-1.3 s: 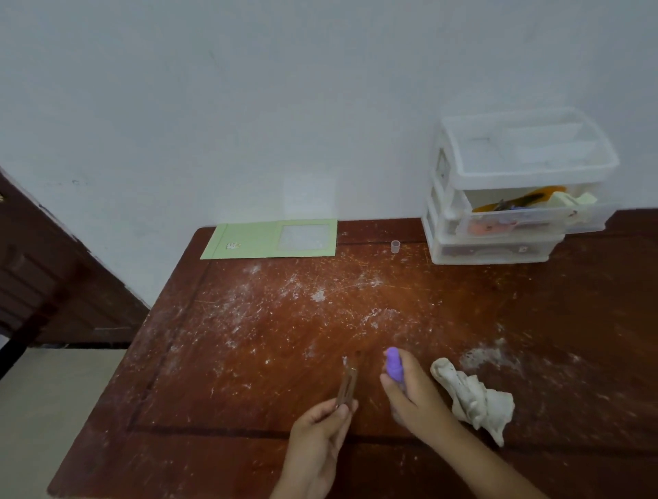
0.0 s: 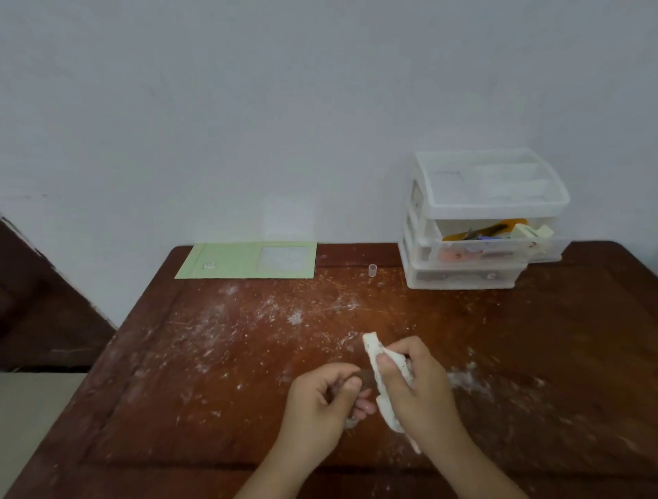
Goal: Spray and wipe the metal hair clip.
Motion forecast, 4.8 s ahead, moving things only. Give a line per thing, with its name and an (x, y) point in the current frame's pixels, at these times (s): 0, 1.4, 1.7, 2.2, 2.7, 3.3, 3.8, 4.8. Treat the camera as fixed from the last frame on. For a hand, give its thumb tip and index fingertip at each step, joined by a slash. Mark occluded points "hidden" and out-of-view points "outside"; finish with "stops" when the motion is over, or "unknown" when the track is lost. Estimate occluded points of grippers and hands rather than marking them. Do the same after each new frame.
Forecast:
brown metal hair clip: (363, 379) (361, 373) (351, 384) (354, 372) (353, 354) (321, 363) (341, 402) (335, 372)
white wiping cloth: (387, 381) (405, 393) (394, 411) (411, 395) (395, 400) (394, 389) (350, 386) (416, 360)
left hand: (357, 370)/(375, 388) (342, 368)/(361, 372) (343, 375)/(356, 371) (339, 376)/(356, 370) (335, 357)/(329, 331) (329, 376)/(339, 375) (333, 395)/(348, 419) (313, 390)/(328, 383)
right hand: (375, 347)/(383, 361) (374, 348)/(373, 373) (363, 381)/(352, 398) (384, 354)/(386, 379) (371, 358)/(368, 374) (390, 349)/(376, 345) (355, 384)/(347, 386) (394, 338)/(399, 347)

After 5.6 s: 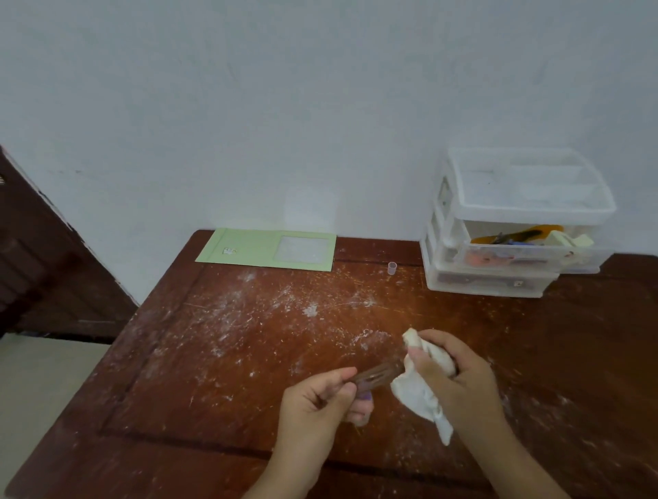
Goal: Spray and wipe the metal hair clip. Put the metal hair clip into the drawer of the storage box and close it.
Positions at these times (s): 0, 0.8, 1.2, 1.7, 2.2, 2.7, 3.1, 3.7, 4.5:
brown metal hair clip: (374, 378) (388, 397) (411, 391) (468, 277) (512, 234) hidden hidden hidden hidden
white wiping cloth: (422, 384) (415, 397) (447, 420) (458, 418) stops
clear plastic drawer with colorful hair accessories: (536, 249) (536, 249) (536, 249) (536, 249) (546, 248) (527, 252) (501, 243) stops
plain clear plastic drawer: (498, 273) (498, 273) (498, 273) (498, 273) (498, 273) (498, 273) (498, 273) (500, 264) (514, 294)
left hand: (347, 386)/(358, 372) (373, 400)/(388, 392) (394, 390)/(398, 370) (445, 275)/(459, 266) (504, 226)/(505, 233) (483, 257)/(475, 218) (464, 254)/(460, 223) (458, 212)/(474, 189) (458, 226)/(467, 204)
right hand: (401, 344)/(404, 343) (413, 373)/(409, 370) (448, 417)/(445, 411) (512, 287)/(523, 284) (530, 248)/(532, 252) (527, 246)/(546, 232) (515, 221)/(538, 215) (515, 261)/(523, 260) (516, 292)/(529, 298)

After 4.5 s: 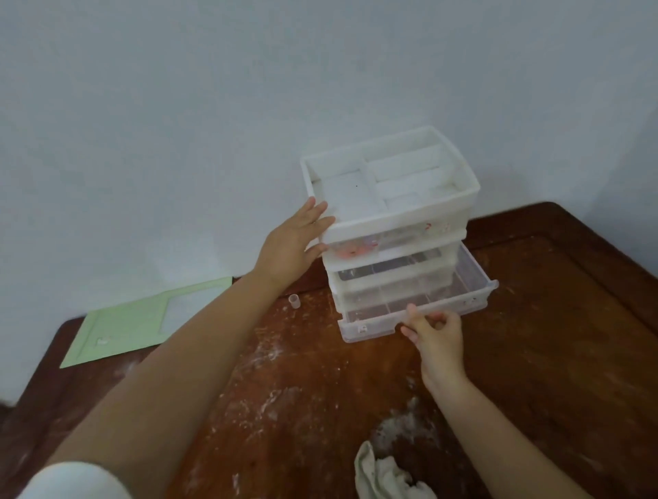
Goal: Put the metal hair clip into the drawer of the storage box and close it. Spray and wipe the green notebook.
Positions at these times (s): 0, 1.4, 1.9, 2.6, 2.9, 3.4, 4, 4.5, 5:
green notebook: (149, 321) (149, 321) (143, 341) outside outside outside outside outside outside
plain clear plastic drawer: (414, 298) (376, 290) stops
left hand: (326, 249)/(330, 219) (61, 371)/(52, 352) (68, 366)/(47, 361) outside outside outside outside outside outside
right hand: (407, 305)/(421, 308) (175, 340)/(204, 319) (177, 347)/(219, 326) outside/(176, 484) outside outside outside outside outside/(107, 497)

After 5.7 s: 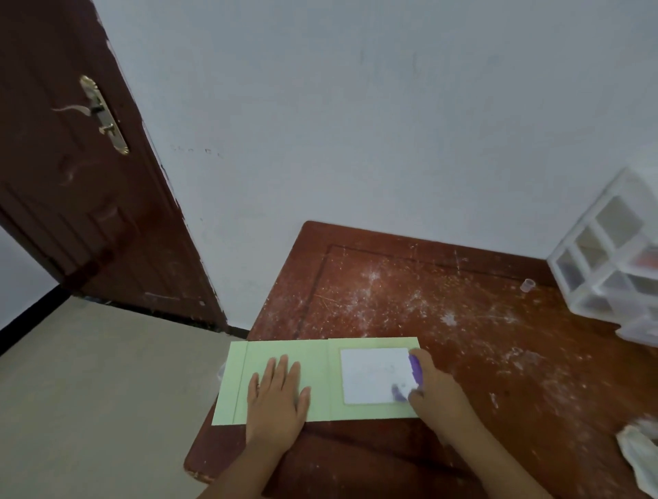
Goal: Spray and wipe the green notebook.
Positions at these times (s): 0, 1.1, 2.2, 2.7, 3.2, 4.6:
small spray bottle with purple top: (416, 374) (513, 410) stops
white wiping cloth: (640, 457) (640, 457) (396, 367) (385, 377) (353, 385) (372, 349)
left hand: (303, 390)/(297, 395) (372, 393)/(351, 391) (297, 380)/(282, 368) (287, 378)/(281, 386) (291, 377)/(288, 380) (288, 375)/(285, 378)
right hand: (406, 382)/(407, 349) (521, 430)/(546, 394) (403, 356)/(403, 338) (382, 380)/(390, 366) (357, 383)/(349, 397) (370, 334)/(373, 316)

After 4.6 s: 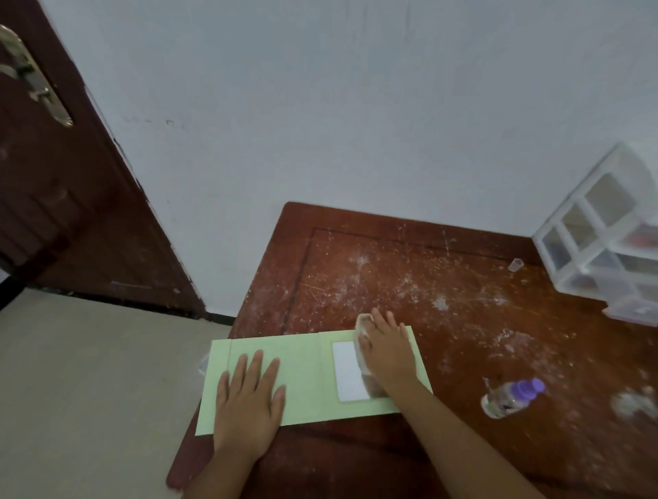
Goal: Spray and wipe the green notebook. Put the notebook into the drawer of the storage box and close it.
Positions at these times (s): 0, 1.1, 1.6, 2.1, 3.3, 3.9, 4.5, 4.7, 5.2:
white wiping cloth: (366, 342) (301, 349) (281, 344) (299, 439) (514, 454) stops
green notebook: (317, 377) (321, 378) (324, 378) (320, 380) (318, 379) (366, 370) (365, 376) (358, 365) (576, 287)
left hand: (277, 375)/(274, 376) (233, 385)/(213, 364) (224, 389)/(222, 392) (232, 401)/(216, 355) (253, 383)/(225, 366) (370, 384)/(363, 333) (353, 388)/(345, 380) (342, 374)/(333, 355) (567, 294)/(555, 275)
right hand: (363, 326)/(364, 305) (296, 351)/(303, 330) (279, 358)/(284, 374) (288, 433)/(277, 417) (415, 424)/(424, 409) (433, 366)/(425, 363) (399, 390)/(422, 359) (391, 379)/(402, 356) outside

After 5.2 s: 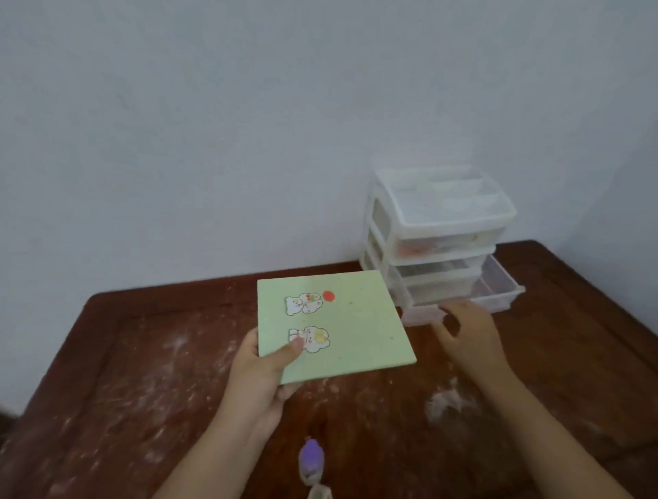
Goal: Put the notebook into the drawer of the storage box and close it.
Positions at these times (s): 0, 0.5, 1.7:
green notebook: (332, 324) (454, 284) (439, 273)
plain clear plastic drawer: (455, 289) (448, 316) (423, 282)
left hand: (302, 345)/(290, 327) (453, 289)/(442, 282) (416, 268)/(391, 257)
right hand: (432, 323)/(438, 311) (490, 318)/(492, 304) (467, 266)/(481, 249)

